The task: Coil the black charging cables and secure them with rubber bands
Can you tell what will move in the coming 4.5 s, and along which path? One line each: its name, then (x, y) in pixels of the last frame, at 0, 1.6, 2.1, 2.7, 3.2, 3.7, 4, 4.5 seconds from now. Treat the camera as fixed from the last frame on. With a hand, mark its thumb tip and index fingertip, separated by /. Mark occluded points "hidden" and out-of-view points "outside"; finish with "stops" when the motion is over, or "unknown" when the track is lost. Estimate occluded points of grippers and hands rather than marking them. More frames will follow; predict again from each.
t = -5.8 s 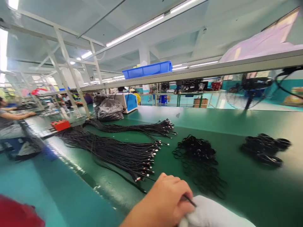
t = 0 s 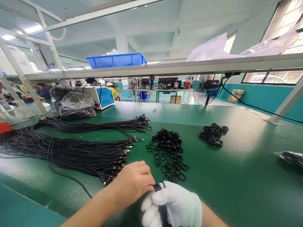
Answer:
black charging cable: (161, 201) hidden (161, 208) (159, 195) (160, 195) (158, 194) (155, 196) (180, 163)

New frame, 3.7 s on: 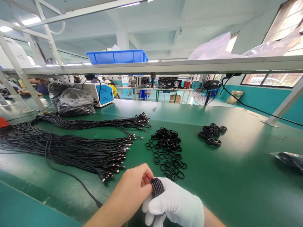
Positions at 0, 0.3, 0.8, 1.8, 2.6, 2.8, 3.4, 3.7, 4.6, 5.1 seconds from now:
black charging cable: (158, 190) (155, 192) (180, 160) (163, 170) (154, 181) (158, 171) (164, 181) (168, 177) (155, 171) (156, 175)
black rubber band: hidden hidden (147, 172) (146, 181) hidden hidden (155, 180) (160, 177) hidden hidden
left hand: (150, 183)/(152, 183) (146, 185)/(150, 186) (147, 174)/(148, 175) (145, 184)/(150, 181) (154, 193)/(161, 182) (150, 174)/(153, 178) (148, 189)/(154, 202) (156, 173)/(156, 174) (159, 162)/(155, 161) (158, 173)/(153, 178)
right hand: (150, 213)/(142, 207) (147, 219)/(143, 206) (172, 157)/(170, 155) (156, 185)/(154, 168) (151, 204)/(156, 156) (152, 188)/(151, 166) (165, 211)/(156, 176) (171, 200)/(160, 172) (155, 180)/(148, 166) (154, 186)/(149, 174)

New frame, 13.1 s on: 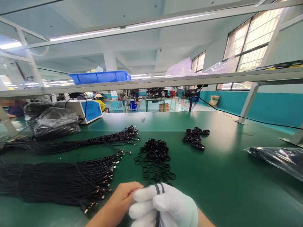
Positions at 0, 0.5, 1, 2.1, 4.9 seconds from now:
black charging cable: (159, 199) (155, 200) (159, 192) (153, 189) hidden
left hand: (141, 189)/(143, 201) (143, 206)/(143, 211) (136, 191)/(140, 197) (135, 209)/(140, 216) unknown
right hand: (158, 204)/(140, 197) (151, 194)/(142, 193) unknown

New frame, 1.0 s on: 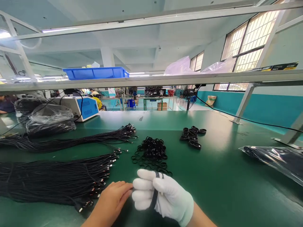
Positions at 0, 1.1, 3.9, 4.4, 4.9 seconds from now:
black charging cable: (155, 191) (150, 188) hidden (143, 223) (140, 208)
left hand: (132, 190)/(136, 196) (130, 209)/(136, 215) unknown

